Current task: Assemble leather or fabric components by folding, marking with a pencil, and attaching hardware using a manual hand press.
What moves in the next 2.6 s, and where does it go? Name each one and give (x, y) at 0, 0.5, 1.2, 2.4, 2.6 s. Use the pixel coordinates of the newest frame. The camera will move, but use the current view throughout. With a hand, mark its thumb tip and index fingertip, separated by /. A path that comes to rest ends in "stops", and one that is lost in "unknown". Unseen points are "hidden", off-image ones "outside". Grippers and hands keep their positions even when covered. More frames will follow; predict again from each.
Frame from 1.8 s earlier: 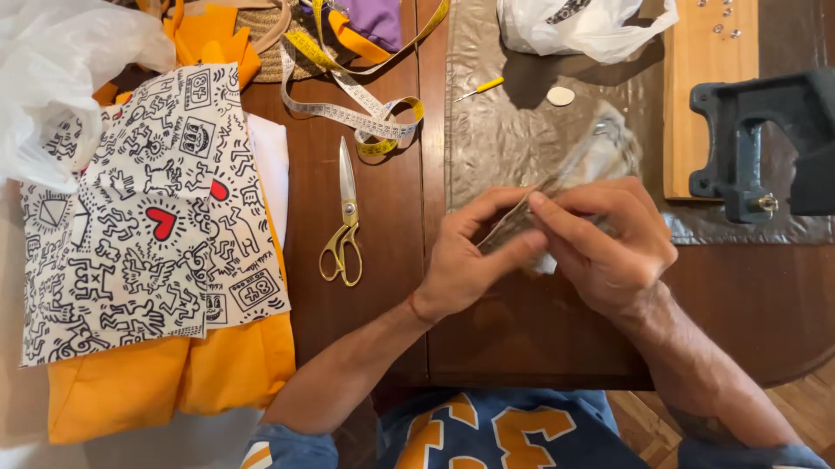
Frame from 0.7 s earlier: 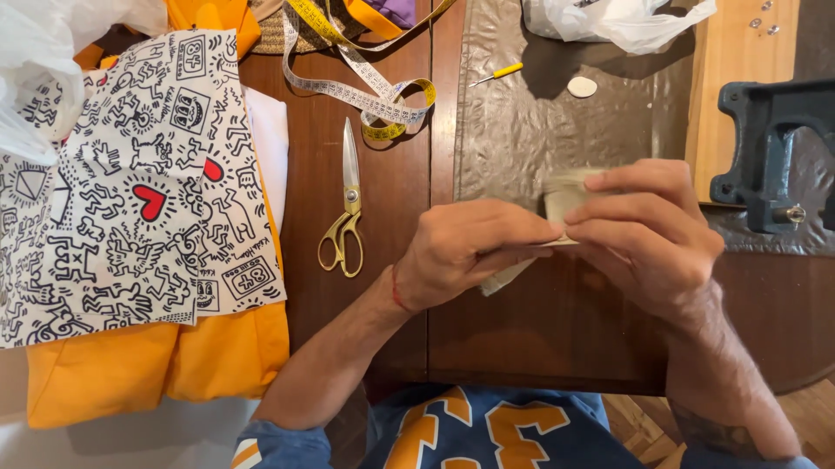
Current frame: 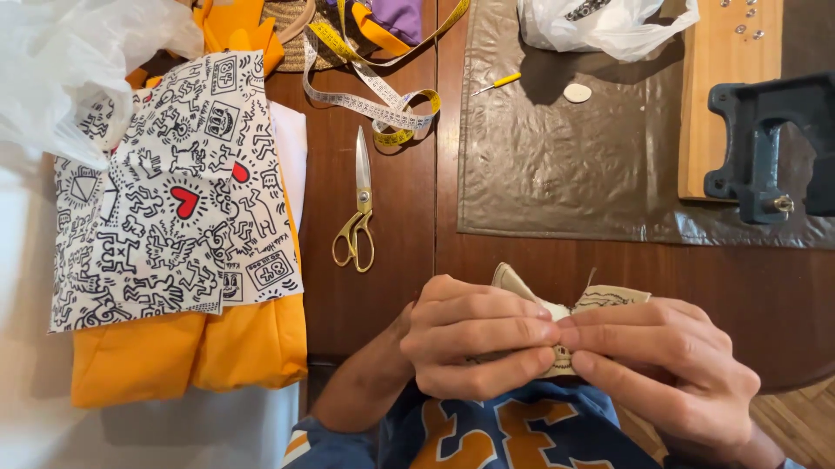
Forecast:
beige stitched fabric square: (561, 313) (576, 334) (647, 292) (726, 243) (730, 249)
small metal eyelet: (562, 354) (618, 341) (681, 326) hidden hidden
left hand: (551, 347)/(545, 353) (587, 379)/(579, 388) (692, 356)/(707, 344) (757, 194)/(766, 166) (751, 194)/(767, 181)
right hand: (590, 365)/(577, 355) (590, 369)/(597, 367) (686, 322)/(688, 315) (771, 200)/(775, 221) (773, 198)/(779, 214)

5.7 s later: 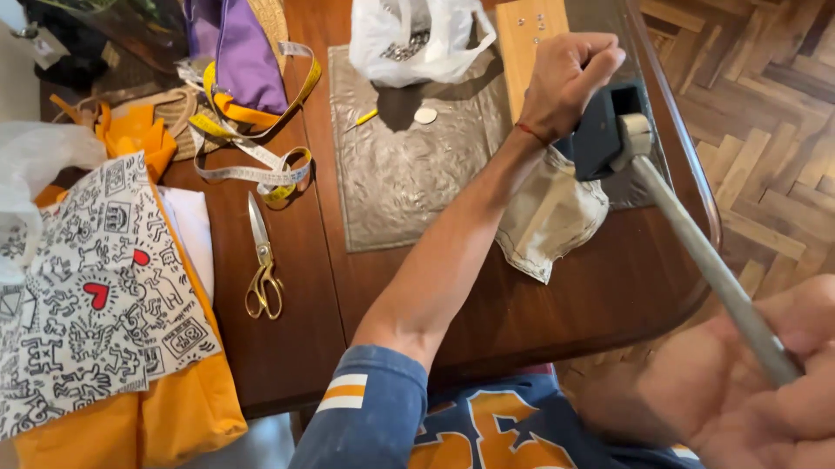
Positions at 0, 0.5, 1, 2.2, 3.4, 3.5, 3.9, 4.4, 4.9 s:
beige stitched fabric square: (551, 215) (551, 215) (545, 220) (371, 237) (365, 172) (373, 162) (375, 177) (360, 208) (364, 236)
metal lever of the hand press: hidden (672, 47) (641, 36) stops
left hand: (619, 49)/(580, 74) (614, 50)/(586, 75) (561, 154)/(558, 95) (354, 207)/(336, 197) (355, 186)/(344, 167) (351, 192)/(367, 174) (367, 194)/(376, 178) (380, 208)/(375, 191) (365, 219)/(361, 207)

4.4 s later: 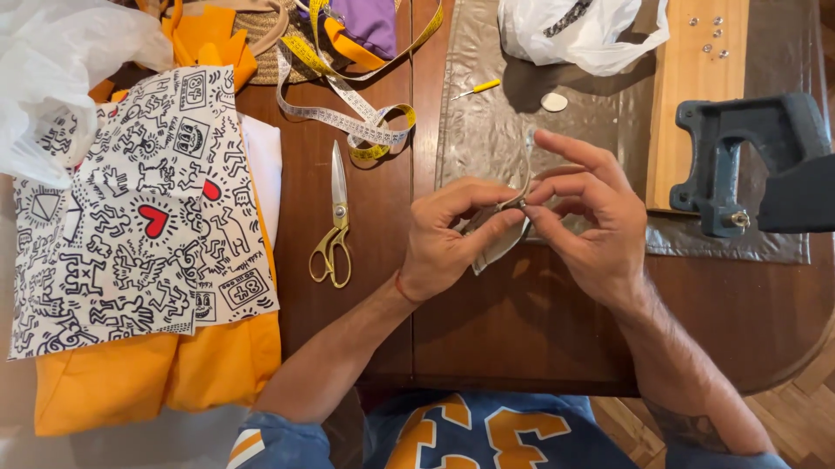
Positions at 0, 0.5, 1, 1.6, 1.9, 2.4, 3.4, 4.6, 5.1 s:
beige stitched fabric square: (509, 215) (517, 251) (605, 351) (721, 411) (774, 414) (799, 402) (543, 308) (549, 351) (558, 358)
yellow-handled seam ripper: (480, 87) (480, 87) (480, 87) (480, 87) (480, 87) (480, 87) (480, 87) (614, 422) (632, 424)
small metal eyelet: (523, 205) hidden hidden hidden hidden (793, 446) hidden (534, 403) (546, 407)
left hand: (521, 217)/(521, 196) (512, 229)/(517, 217) (583, 382)/(573, 376) outside (777, 468)/(780, 468) (803, 453)/(791, 451) (530, 361)/(531, 381) (534, 399)/(531, 415) (548, 399)/(546, 420)
right hand: (529, 199)/(534, 196) (525, 221)/(530, 205) (596, 360)/(598, 350) (689, 437)/(716, 445) (732, 431)/(766, 457) (783, 433)/(791, 447) (539, 163)/(539, 156) (621, 429)/(631, 405) (637, 431)/(633, 402)

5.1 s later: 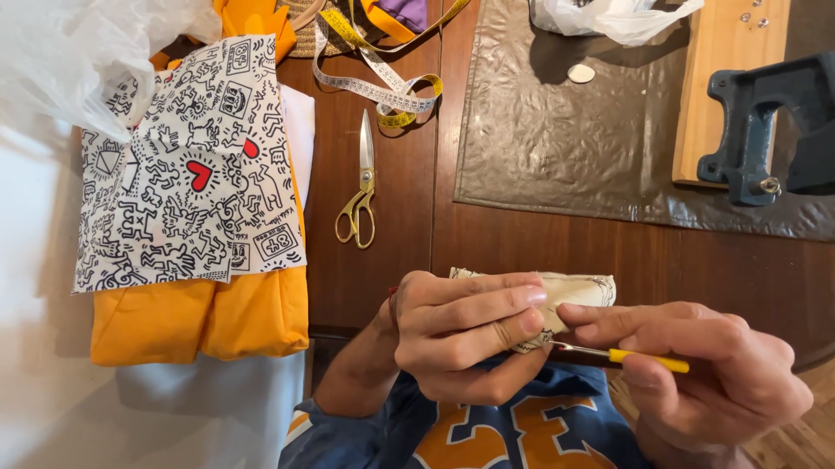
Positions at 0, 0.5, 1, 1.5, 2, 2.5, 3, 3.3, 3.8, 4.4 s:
beige stitched fabric square: (561, 297) (562, 289) (546, 304) (538, 301) (564, 286) (585, 243) (618, 242) (636, 226) (681, 209) (690, 239)
yellow-handled seam ripper: (629, 357) (596, 350) (587, 347) (578, 330) (538, 155) (512, 149) stops
small metal eyelet: (545, 336) (542, 331) (549, 324) (551, 315) (554, 306) (591, 278) (620, 255) (631, 264) hidden hidden
left hand: (548, 327)/(545, 348) (545, 325)/(543, 344) (543, 328)/(547, 331) (564, 325)/(563, 325) (555, 310)/(559, 321) (563, 278)/(565, 277) (624, 279)/(629, 272) (639, 272)/(647, 275) (691, 291)/(690, 273) (743, 220)/(742, 203)
right hand: (633, 361)/(633, 341) (601, 354)/(601, 338) (584, 350)/(592, 351) (583, 331)/(580, 334) (528, 152)/(554, 153) (581, 337)/(593, 309) (599, 290)/(591, 273) (637, 282)/(631, 258) (656, 251)/(648, 248) (755, 211)/(750, 209)

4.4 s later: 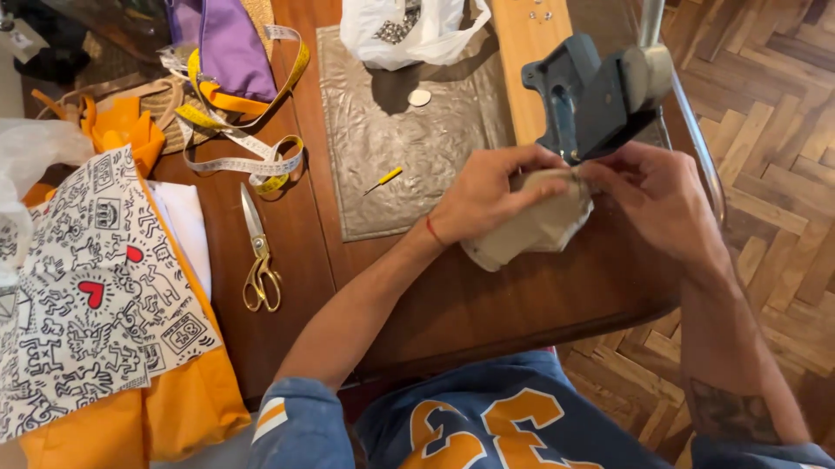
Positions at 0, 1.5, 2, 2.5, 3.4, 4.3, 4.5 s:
beige stitched fabric square: (535, 219) (535, 197) (535, 197) (535, 197) (535, 197) (436, 241) (425, 262)
metal lever of the hand press: (651, 23) (651, 23) (672, 88) (700, 176) hidden (638, 15) (638, 15)
left hand: (565, 191)/(567, 174) (539, 58)/(557, 54) (591, 26)/(578, 74) (587, 19)/(574, 54) (591, 17)/(578, 52) (426, 203)/(438, 207) (402, 238)/(414, 242)
right hand: (584, 177)/(585, 175) (717, 13)/(720, 10) unknown

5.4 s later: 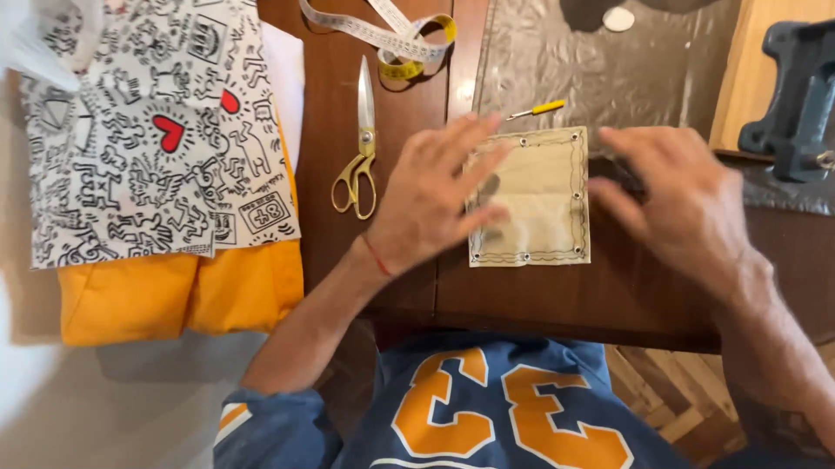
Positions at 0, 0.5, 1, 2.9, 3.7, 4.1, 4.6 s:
beige stitched fabric square: (531, 198) (531, 198) (531, 198) (546, 167) (539, 180) stops
left hand: (509, 215)/(510, 141) (494, 238)/(486, 146) (471, 142)/(468, 117) (511, 138)/(523, 110) (517, 131)/(528, 95) (523, 131)/(537, 90) (543, 152)/(552, 143)
right hand: (586, 196)/(600, 128) (568, 246)/(577, 142) (613, 127)/(609, 88) unknown

